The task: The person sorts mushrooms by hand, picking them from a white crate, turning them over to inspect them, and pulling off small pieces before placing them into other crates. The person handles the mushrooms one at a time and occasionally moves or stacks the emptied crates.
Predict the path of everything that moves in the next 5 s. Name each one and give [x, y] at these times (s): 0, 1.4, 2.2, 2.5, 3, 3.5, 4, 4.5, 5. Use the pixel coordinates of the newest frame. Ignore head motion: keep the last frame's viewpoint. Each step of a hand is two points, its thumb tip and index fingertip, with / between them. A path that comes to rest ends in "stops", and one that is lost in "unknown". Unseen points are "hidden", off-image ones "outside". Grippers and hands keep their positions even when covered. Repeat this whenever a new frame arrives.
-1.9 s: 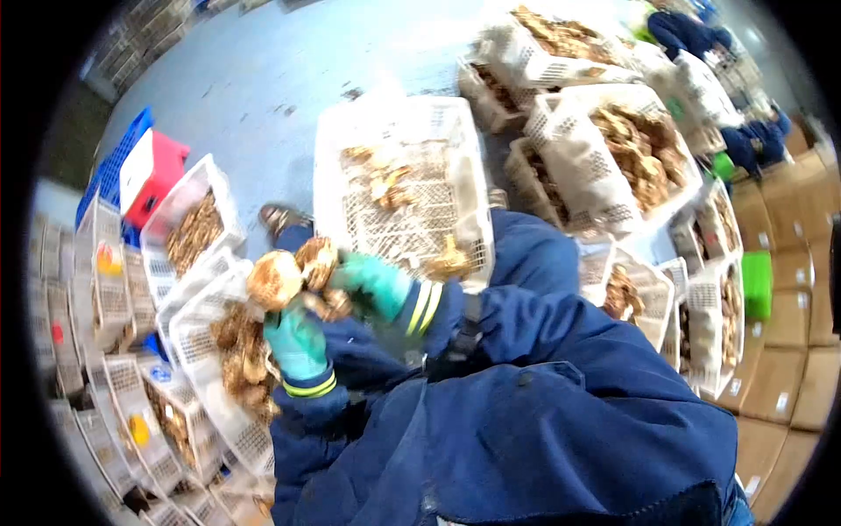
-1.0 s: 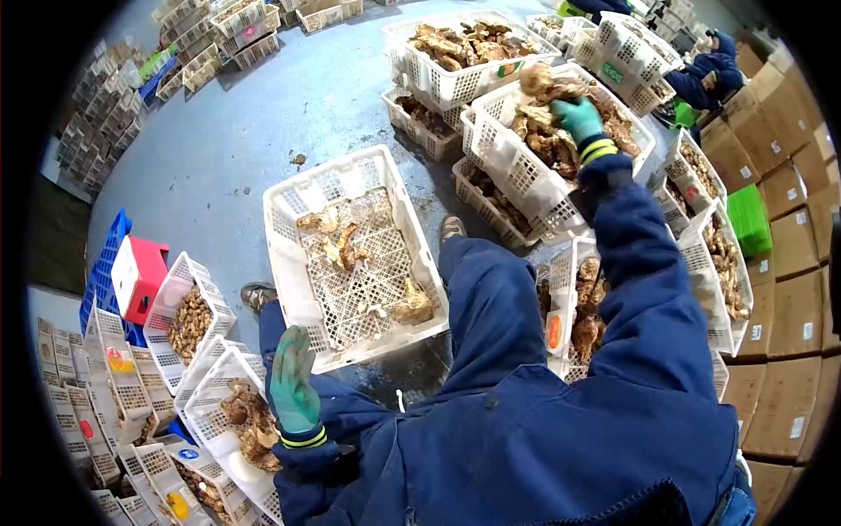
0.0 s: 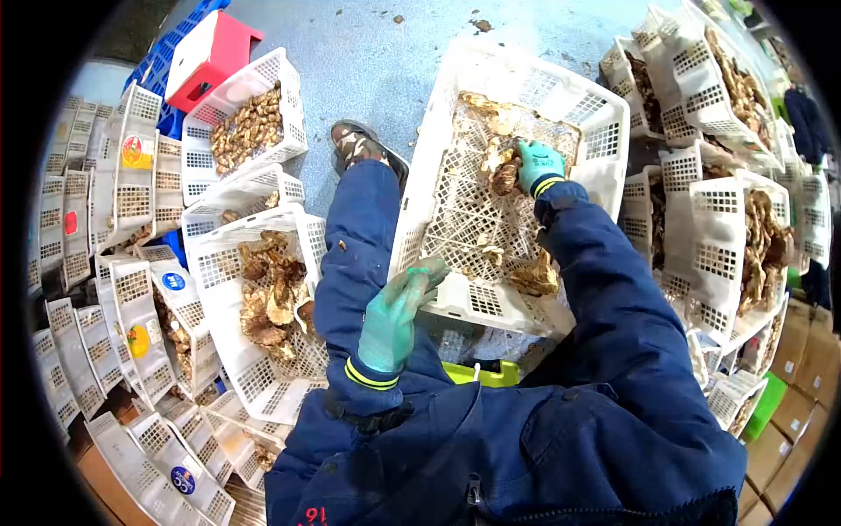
small brown mushroom: [506, 174] [501, 179] [426, 308] [429, 320] [238, 300] hidden hidden hidden hidden
ragged yellowish mushroom: [535, 275] [535, 275] [529, 280] [526, 281] [495, 261] hidden hidden hidden [495, 242]
left hand: [415, 277]/[433, 263] [428, 312]/[453, 285] [423, 343]/[429, 308] [405, 355]/[415, 347] [243, 316]/[278, 279] [396, 323]/[432, 310] [390, 327]/[433, 310] [396, 325]/[429, 299] [415, 321]/[415, 282]
right hand: [525, 166]/[522, 146] [496, 192]/[495, 156] [460, 340]/[400, 279] [515, 285]/[518, 262] [520, 285]/[520, 272] [524, 294]/[528, 281] [525, 287]/[530, 279] [516, 286]/[522, 277] [517, 258]/[504, 262]

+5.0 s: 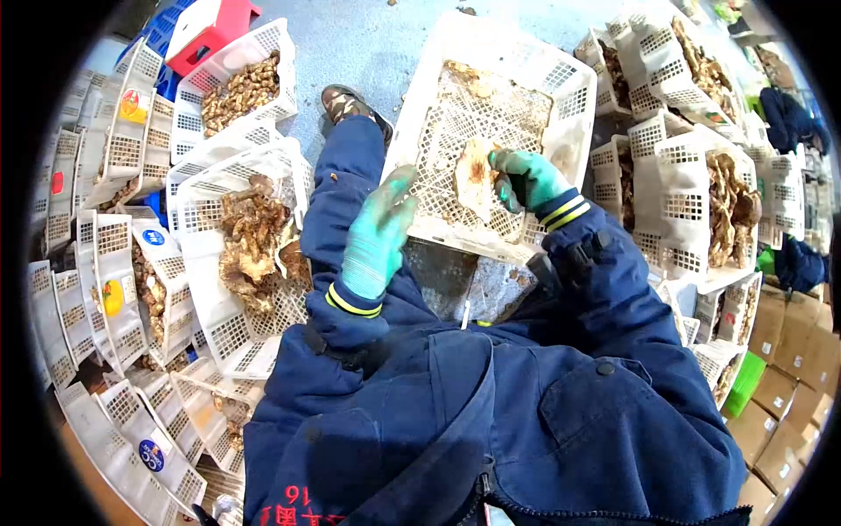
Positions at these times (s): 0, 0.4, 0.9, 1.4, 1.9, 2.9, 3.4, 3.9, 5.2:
ragged yellowish mushroom: [476, 178] [429, 192] [244, 211] [224, 260] stops
large flat-capped mushroom with long stem: [469, 79] [469, 79] [469, 79] [459, 69] [486, 97] [416, 172] [369, 215] [640, 145] hidden
left hand: [410, 203]/[410, 176] [441, 240]/[434, 202] [252, 195]/[267, 179] [340, 168]/[367, 167] [353, 173]/[381, 169] [350, 228]/[394, 197] [392, 239]/[407, 199] [468, 241]/[476, 216] [410, 221]/[425, 197]
right hand: [500, 166]/[488, 172] [467, 168]/[452, 187] [504, 115]/[501, 103] [465, 80]/[475, 66] [485, 84]/[468, 79] [511, 212]/[475, 195] [438, 287]/[415, 257] [639, 236]/[619, 224] [670, 207]/[659, 199]

